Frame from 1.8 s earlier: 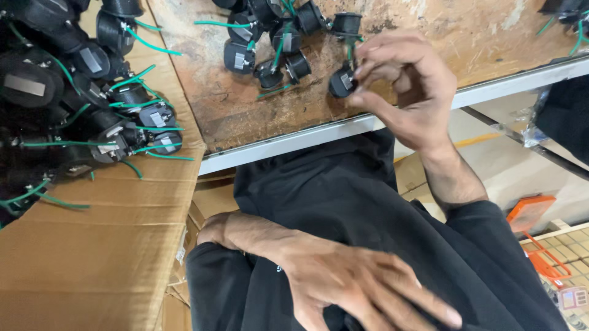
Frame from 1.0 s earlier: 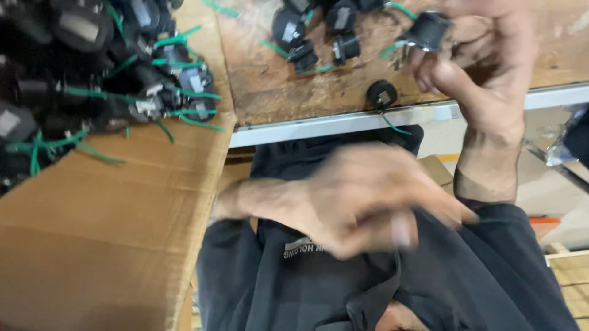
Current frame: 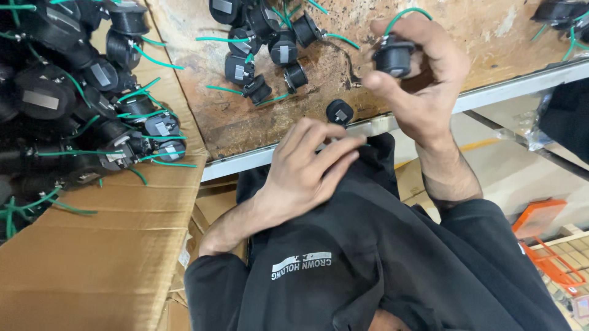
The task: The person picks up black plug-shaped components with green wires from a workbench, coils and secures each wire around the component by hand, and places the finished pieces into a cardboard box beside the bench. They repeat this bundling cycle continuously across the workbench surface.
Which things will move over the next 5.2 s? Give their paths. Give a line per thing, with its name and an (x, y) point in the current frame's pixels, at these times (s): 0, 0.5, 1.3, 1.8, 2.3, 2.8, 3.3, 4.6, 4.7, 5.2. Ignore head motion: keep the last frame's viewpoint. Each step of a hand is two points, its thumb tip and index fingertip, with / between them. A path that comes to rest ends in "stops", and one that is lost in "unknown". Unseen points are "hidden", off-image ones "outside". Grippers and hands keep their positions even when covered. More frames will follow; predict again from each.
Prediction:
black round component with green wire: (340, 112) (353, 133) (338, 110) (383, 55) (379, 57) (401, 60) (403, 44) (376, 59) (379, 53) (378, 75)
black round component with green wire: (394, 57) (393, 57) (370, 100) (388, 92) (407, 74) (403, 90) (401, 79) (387, 84) (390, 79) (395, 100)
black round component with green wire: (257, 89) (257, 89) (257, 89) (251, 92) (259, 101) (272, 108) (304, 81) (383, 20) (392, 9) (415, 72)
black round component with green wire: (295, 76) (295, 76) (295, 76) (295, 76) (295, 76) (295, 76) hidden hidden (294, 77) (318, 92)
left hand: (356, 156)/(363, 138) (350, 137)/(345, 133) (282, 119)/(284, 106) (269, 95)/(222, 83) (276, 108)/(224, 95) (285, 125)/(241, 101) (309, 96)/(296, 62) (321, 85)/(306, 60) (309, 89)/(291, 67) (313, 108)/(306, 81)
right hand: (365, 80)/(395, 29) (355, 72)/(381, 40) (337, 131)/(345, 96) (414, 50)/(365, 70) (360, 75)/(400, 42) (436, 60)/(391, 55) (446, 24)/(394, 40) (412, 29)/(371, 24) (431, 11)/(375, 22) (416, 114)/(397, 79)

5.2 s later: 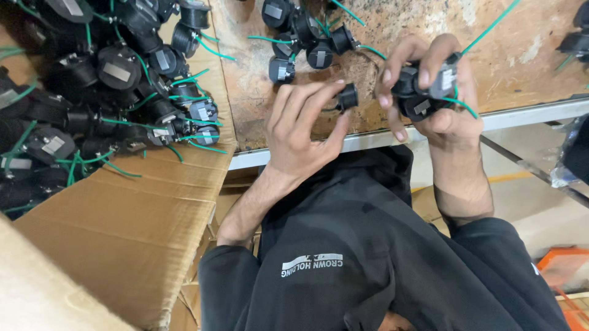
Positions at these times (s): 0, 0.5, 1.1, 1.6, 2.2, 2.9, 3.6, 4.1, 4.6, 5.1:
black round component with green wire: (419, 106) (400, 101) (405, 109) (409, 107) (423, 115) (409, 93) (399, 100) (412, 78) (425, 98) (429, 98)
black round component with green wire: (346, 97) (371, 85) (367, 93) (421, 42) (427, 82) hidden hidden hidden hidden hidden
black round component with green wire: (342, 40) (342, 40) (342, 40) (344, 39) (370, 68) (377, 81) (395, 54) (425, 20) (421, 63) (438, 62)
left hand: (340, 111)/(338, 84) (349, 111)/(351, 86) (351, 108)/(348, 76) (327, 94)/(347, 41) (361, 84)/(353, 60) (367, 105)/(357, 93) (380, 144)/(374, 102) outside outside (401, 257)/(400, 238)
right hand: (438, 117)/(423, 88) (375, 104)/(383, 77) (365, 108)/(380, 79) (452, 40)/(404, 66) (430, 127)/(451, 70) (369, 95)/(390, 68) (402, 75)/(390, 43) (438, 33)/(404, 33) (470, 94)/(448, 33) (524, 44)/(464, 18)

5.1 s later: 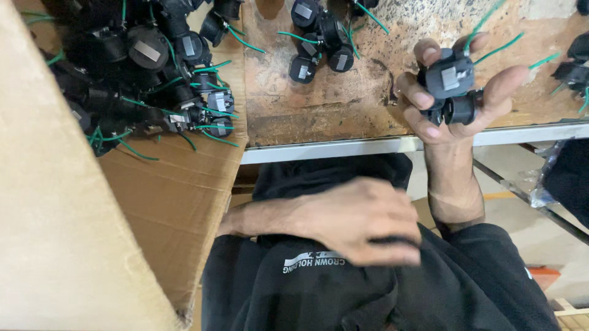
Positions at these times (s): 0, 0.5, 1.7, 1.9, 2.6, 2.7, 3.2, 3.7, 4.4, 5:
black round component with green wire: (436, 110) (403, 126) (390, 121) (390, 121) (390, 125) (390, 127) (382, 128) (389, 128) stops
black round component with green wire: (449, 76) (425, 86) (418, 68) (412, 69) (410, 71) (410, 72) (394, 75) (408, 72) stops
black round component with green wire: (341, 59) (345, 61) (386, 86) (376, 96) (372, 100) stops
black round component with green wire: (302, 70) (302, 70) (302, 70) (302, 70) (333, 84) (338, 87) (370, 89) (376, 82) stops
black round component with green wire: (305, 12) (305, 12) (305, 12) (305, 12) (305, 12) (305, 12) (305, 12) (305, 12) (300, 56) (355, 55)
left hand: (405, 259)/(404, 242) (346, 80)/(346, 51) (365, 96)/(365, 50) (368, 107)/(360, 85) (324, 100)/(318, 57) (338, 106)/(325, 58) (376, 104)/(367, 78) (316, 65)/(308, 29) (302, 67)/(290, 40) (371, 74)/(355, 36)
right hand: (527, 67)/(477, 38) (441, 81)/(417, 79) (436, 73)/(405, 56) (430, 72)/(397, 60) (431, 71)/(397, 61) (431, 72)/(396, 61) (418, 70)/(380, 68) (430, 73)/(387, 68) (431, 75)/(383, 71) (432, 70)/(391, 67)

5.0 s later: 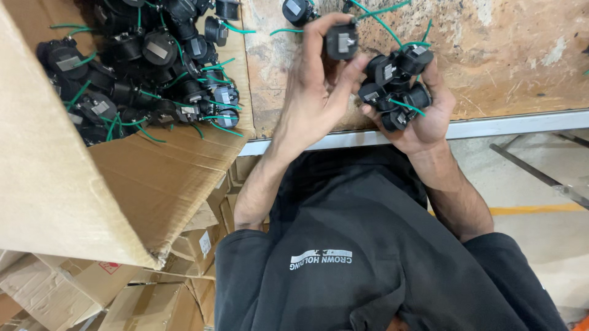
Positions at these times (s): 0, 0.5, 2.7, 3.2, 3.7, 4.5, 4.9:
black round component with green wire: (341, 42) (341, 51) (334, 97) (387, 82) (435, 67) (407, 82) (425, 79)
left hand: (361, 61)/(343, 25) (359, 61)/(342, 28) (332, 80)/(348, 75) (363, 67)/(386, 50) (400, 84)/(399, 61) (393, 101)/(377, 97) (391, 103)/(385, 99)

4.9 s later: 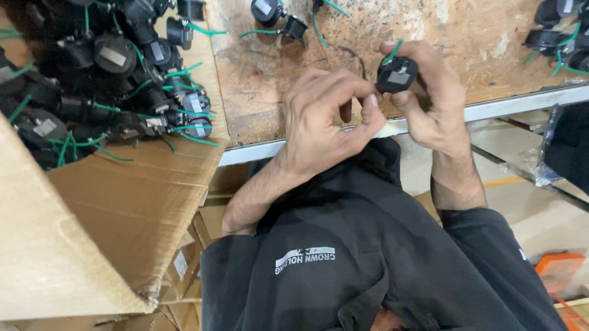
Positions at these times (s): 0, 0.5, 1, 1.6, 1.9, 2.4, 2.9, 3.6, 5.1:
black round component with green wire: (397, 74) outside (581, 112) (547, 109) (538, 107) (526, 100) (521, 102) (502, 95) hidden
left hand: (371, 99)/(366, 96) (407, 156)/(410, 155) (552, 115)/outside (526, 109)/(547, 72) (510, 106)/(535, 70) (504, 103)/(524, 64) (495, 101)/(516, 66) (495, 118)/(480, 102) (357, 146)/(340, 154)
right hand: (385, 87)/(393, 49) (555, 99)/outside (531, 128)/outside (530, 117)/(557, 81) (519, 104)/(537, 79) (502, 105)/(517, 80) (494, 107)/(513, 80) (483, 100)/(518, 75) unknown

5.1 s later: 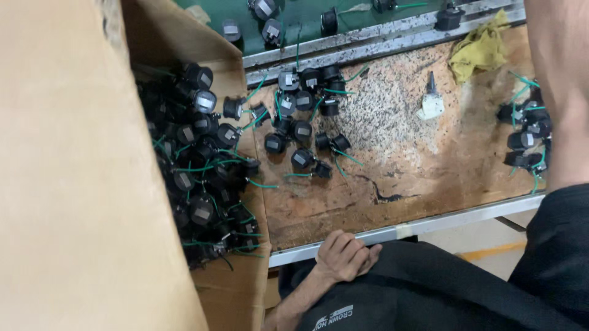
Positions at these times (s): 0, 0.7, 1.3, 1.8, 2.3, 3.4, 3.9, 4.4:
black round component with green wire: hidden hidden hidden (383, 171) (383, 171) (381, 205) stops
left hand: (377, 244)/(364, 252) (379, 254)/(369, 257) (380, 242)/(370, 239) (353, 228)/(348, 227) outside outside outside outside

